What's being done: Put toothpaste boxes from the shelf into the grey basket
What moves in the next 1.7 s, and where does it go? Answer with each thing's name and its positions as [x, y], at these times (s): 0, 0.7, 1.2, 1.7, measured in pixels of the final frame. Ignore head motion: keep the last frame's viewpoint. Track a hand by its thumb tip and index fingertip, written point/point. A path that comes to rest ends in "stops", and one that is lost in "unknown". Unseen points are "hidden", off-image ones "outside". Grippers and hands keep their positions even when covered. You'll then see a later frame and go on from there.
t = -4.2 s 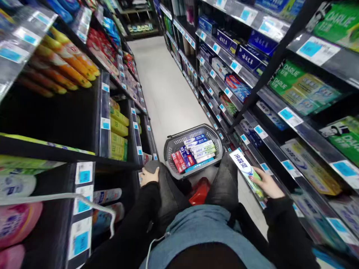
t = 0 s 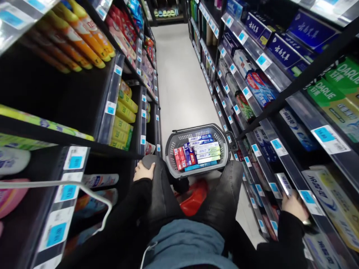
green and white toothpaste box: [291, 196] [225, 198] [213, 165] [208, 152]
right hand: [282, 190]/[285, 189] [224, 189]/[212, 185] unknown

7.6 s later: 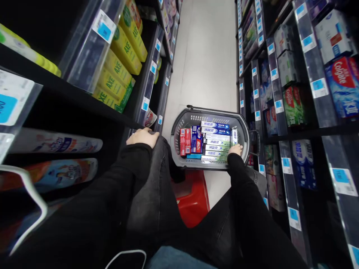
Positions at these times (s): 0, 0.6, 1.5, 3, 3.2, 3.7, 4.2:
green and white toothpaste box: [234, 137] [227, 131] hidden [216, 123] [214, 122] [215, 122] [217, 122]
right hand: [227, 146]/[232, 143] [233, 139]/[233, 137] unknown

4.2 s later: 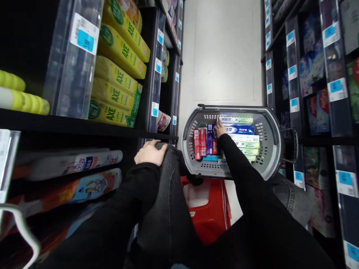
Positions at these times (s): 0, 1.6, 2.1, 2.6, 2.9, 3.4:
green and white toothpaste box: hidden outside outside hidden hidden [245, 153]
left hand: [166, 144]/[161, 142] [174, 146]/[163, 140] [171, 149]/[156, 146] [167, 149]/[154, 146] [167, 148]/[155, 145] [167, 145]/[160, 142]
right hand: [213, 134]/[210, 128] outside unknown

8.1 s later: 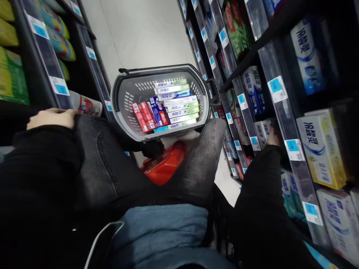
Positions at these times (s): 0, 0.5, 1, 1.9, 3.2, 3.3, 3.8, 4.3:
green and white toothpaste box: hidden [269, 139] [264, 157] [132, 167] [143, 189] [141, 184] [29, 266] [135, 135]

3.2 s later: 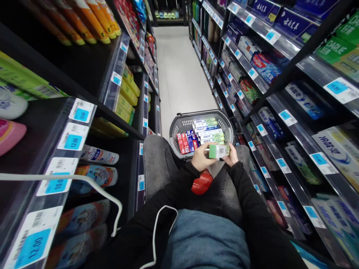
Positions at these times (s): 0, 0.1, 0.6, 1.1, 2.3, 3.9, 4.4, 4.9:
green and white toothpaste box: [218, 151] [217, 148] [201, 148] [196, 140] [200, 120] [204, 125] stops
green and white toothpaste box: [303, 164] [303, 164] [303, 164] [303, 164] [303, 164] hidden hidden [253, 140]
left hand: [218, 159]/[217, 145] [212, 157]/[210, 143] [202, 154]/[204, 143] [196, 148]/[194, 141] [204, 155]/[204, 154] [209, 156]/[209, 155] stops
right hand: [226, 141]/[221, 142] [230, 141]/[226, 141] [204, 155]/[207, 141] [216, 152]/[215, 146] [209, 127]/[213, 125] unknown

